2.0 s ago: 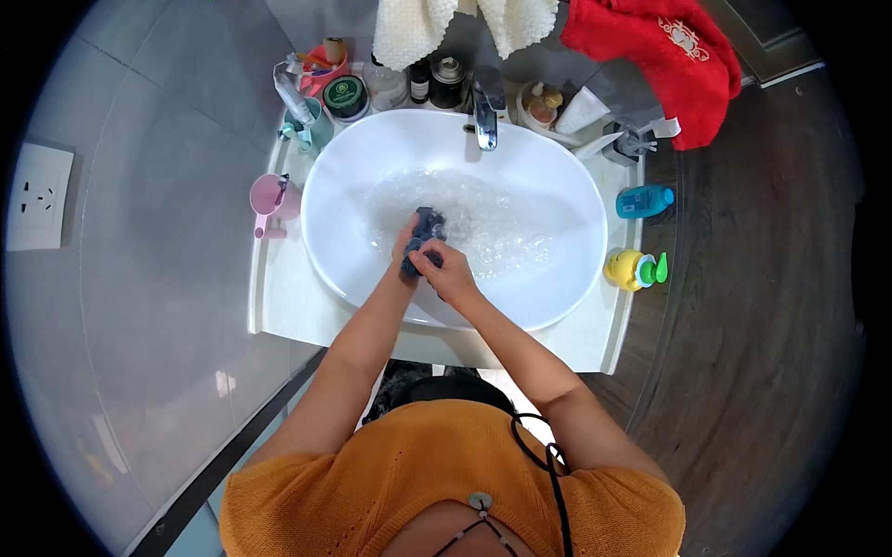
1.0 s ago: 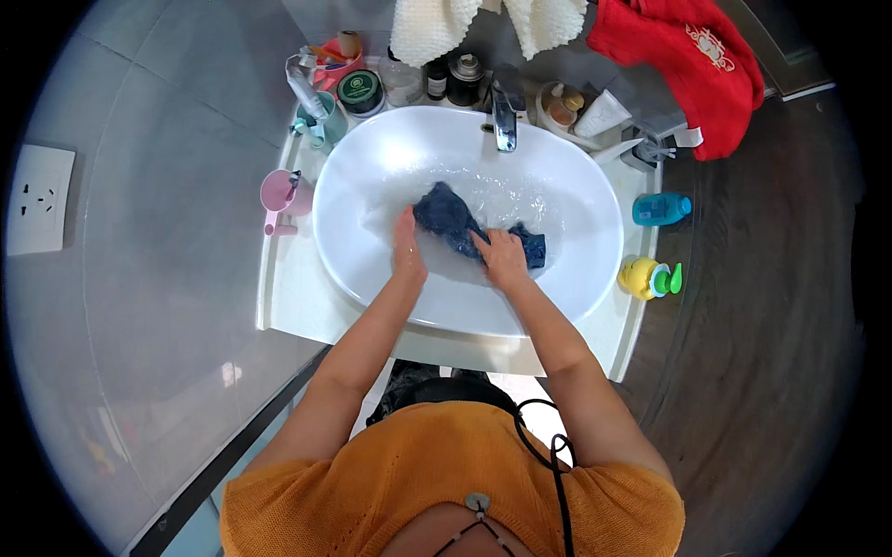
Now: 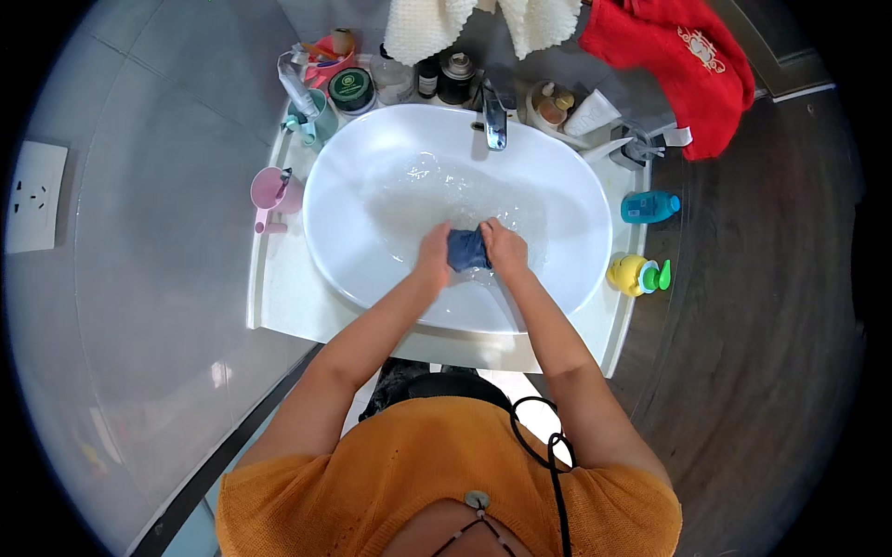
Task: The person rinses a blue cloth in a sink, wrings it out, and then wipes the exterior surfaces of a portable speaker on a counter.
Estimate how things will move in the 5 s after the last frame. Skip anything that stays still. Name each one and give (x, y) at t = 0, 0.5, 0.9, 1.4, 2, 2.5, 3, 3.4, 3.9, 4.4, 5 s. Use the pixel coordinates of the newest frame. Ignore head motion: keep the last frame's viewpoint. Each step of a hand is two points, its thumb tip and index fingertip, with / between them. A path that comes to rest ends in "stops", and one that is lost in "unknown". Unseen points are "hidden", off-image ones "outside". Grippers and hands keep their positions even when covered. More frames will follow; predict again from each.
blue cloth: (467, 249) (458, 222) (441, 247) (458, 216) (460, 234) (440, 236) (467, 255) (470, 228) (504, 239) (482, 242) (484, 254)
left hand: (445, 221)/(453, 226) (399, 211)/(412, 207) (425, 204)/(442, 214) (430, 171)/(434, 185) (453, 223)/(455, 214) (420, 213)/(441, 215) (461, 232)/(472, 236) (402, 209)/(407, 206) (449, 234)/(467, 242) (450, 218)/(466, 220) (488, 261)/(494, 237)
right hand: (487, 228)/(491, 229) (487, 241)/(498, 231) (447, 251)/(440, 244) (495, 196)/(494, 189) (489, 245)/(493, 223) (433, 259)/(435, 232) (471, 222)/(474, 220) (481, 243)/(485, 213) (483, 254)/(468, 233) (513, 230)/(503, 231) (503, 220)/(499, 221)

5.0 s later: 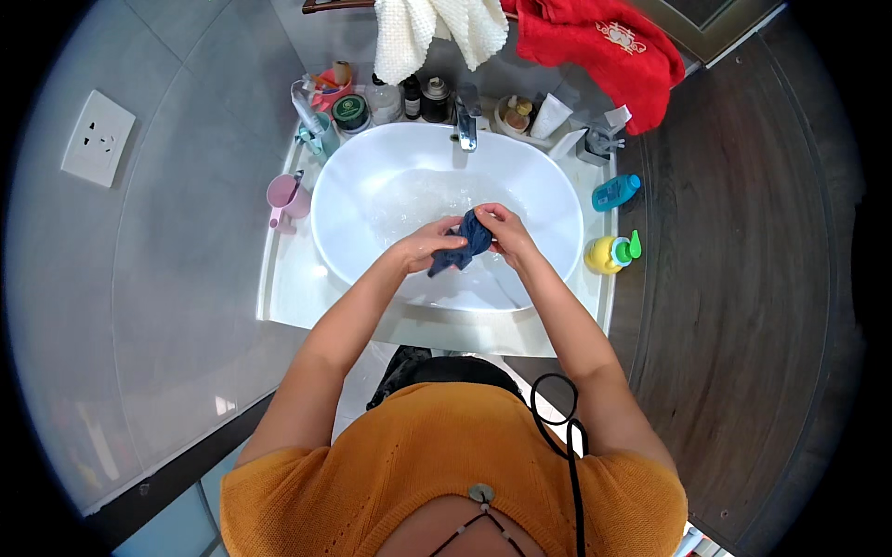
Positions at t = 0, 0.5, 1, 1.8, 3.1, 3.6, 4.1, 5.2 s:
blue cloth: (464, 240) (479, 223) (466, 237) (471, 219) (462, 236) (460, 226) (444, 229) (433, 224)
left hand: (466, 241)/(473, 227) (453, 238)/(464, 210) (465, 236)/(470, 243) (456, 216)/(457, 206) (475, 229)/(488, 237) (447, 239)/(451, 223) (437, 213)/(435, 209) (435, 202)/(441, 194)
right hand: (478, 208)/(475, 211) (499, 206)/(486, 209) (492, 247)/(483, 213) (465, 235)/(474, 231) (491, 217)/(475, 207) (472, 231)/(477, 221) (430, 250)/(446, 253) (429, 250)/(435, 252)

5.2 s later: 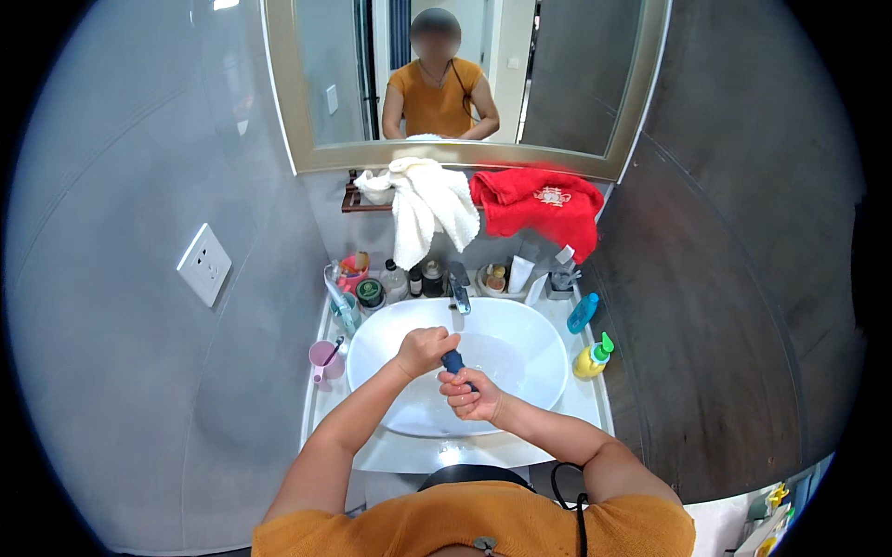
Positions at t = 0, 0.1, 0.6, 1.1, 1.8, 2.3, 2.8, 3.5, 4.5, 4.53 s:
blue cloth: (453, 362) (451, 363) (461, 403) (625, 530) (729, 523) (756, 482) (781, 464) hidden hidden hidden
left hand: (451, 349)/(454, 341) (451, 349)/(454, 343) (447, 408)/(446, 393) (616, 542)/(635, 517) (723, 535)/(739, 519) (755, 477)/(753, 472) (779, 467)/(779, 459) unknown
right hand: (454, 377)/(459, 379) (453, 377)/(459, 380) (519, 430)/(522, 402) (628, 546)/(625, 539) (725, 530)/(720, 523) (759, 491)/(763, 481) (778, 474)/(782, 468) unknown

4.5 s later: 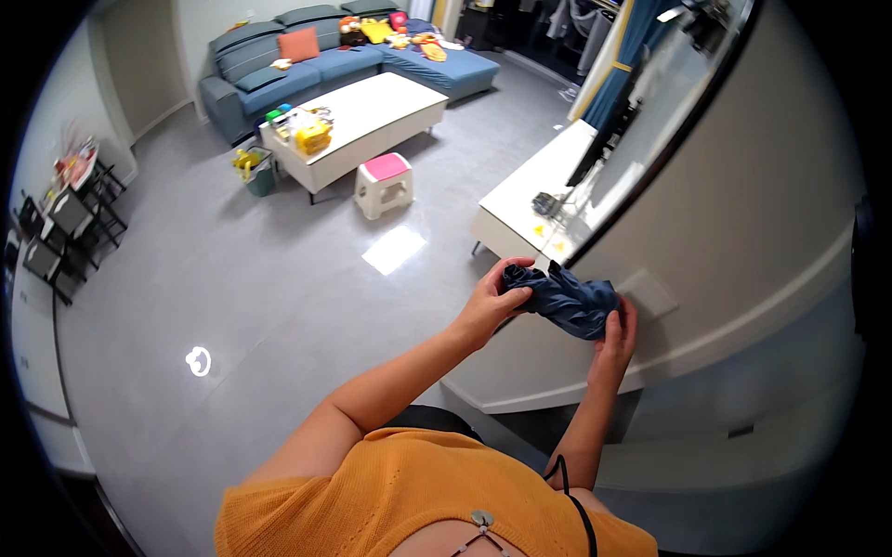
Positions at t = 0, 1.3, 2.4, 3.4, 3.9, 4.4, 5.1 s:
blue cloth: (564, 299) (106, 281) (51, 265) (27, 270) hidden hidden (34, 197)
left hand: (528, 290)/(529, 263) (96, 319)/(96, 318) (42, 298)/(43, 297) unknown
right hand: (611, 312)/(616, 294) (107, 238)/(106, 237) (55, 237)/(53, 240) (33, 248)/(32, 251) (23, 265)/(22, 268) unknown

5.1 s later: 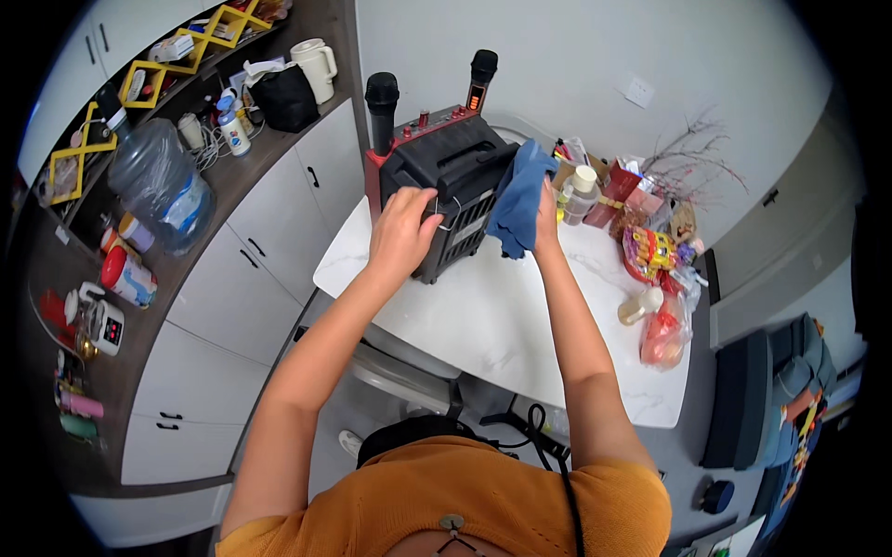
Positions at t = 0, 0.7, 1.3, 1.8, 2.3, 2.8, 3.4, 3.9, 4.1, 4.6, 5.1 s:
blue cloth: (520, 199) (473, 177) (485, 201) (486, 200) (461, 226) (496, 165) (498, 180) (508, 175) (494, 178) (493, 248) (492, 214)
black and red portable speaker with microphones: (443, 188) (428, 190) (437, 181) (435, 182) (437, 182) (434, 191) (429, 189) (437, 185) (430, 185) (414, 209) (424, 210)
left hand: (435, 217)/(433, 195) (441, 201)/(435, 182) (443, 199)/(436, 179) (442, 195)/(437, 178) (442, 195)/(436, 178) (430, 205)/(424, 188) (429, 214)/(429, 207) (460, 203)/(451, 169) (471, 190)/(463, 162) (402, 191)/(395, 193) (413, 185)/(408, 188)
right hand: (527, 188)/(526, 168) (473, 177)/(479, 167) (449, 208)/(470, 182) (484, 200)/(485, 196) (442, 234)/(448, 210) (487, 169)/(484, 151) (499, 173)/(500, 149) (503, 165)/(508, 153) (498, 168)/(498, 153) (490, 247)/(491, 229) (485, 208)/(493, 182)

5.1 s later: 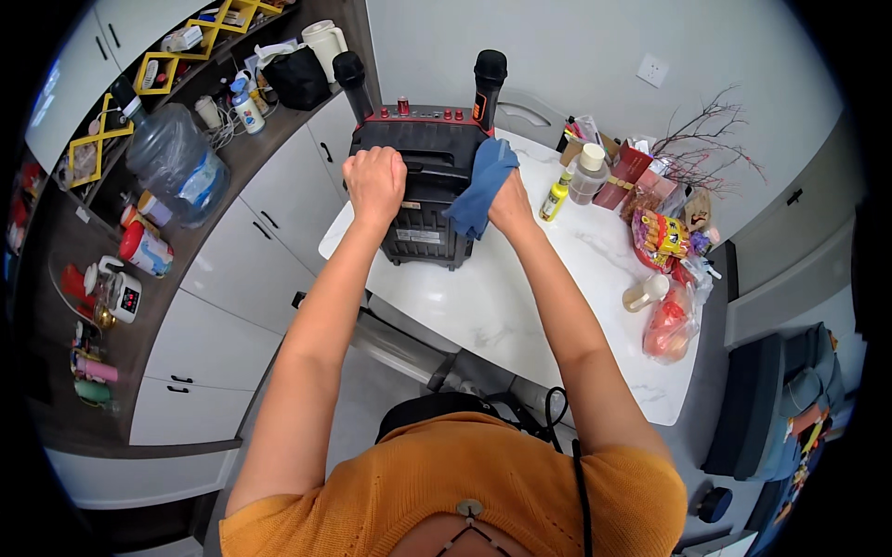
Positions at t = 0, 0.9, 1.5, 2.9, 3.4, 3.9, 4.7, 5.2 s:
blue cloth: (482, 185) (492, 197) (486, 245) (444, 161) (495, 220) (493, 154) (483, 177) (481, 226)
right hand: (475, 180)/(484, 154) (497, 195)/(501, 189) (491, 245)/(497, 244) (438, 155)/(426, 148) (497, 222)/(490, 208) (486, 159)/(483, 159) (484, 167)/(486, 172) (468, 236)/(466, 221)

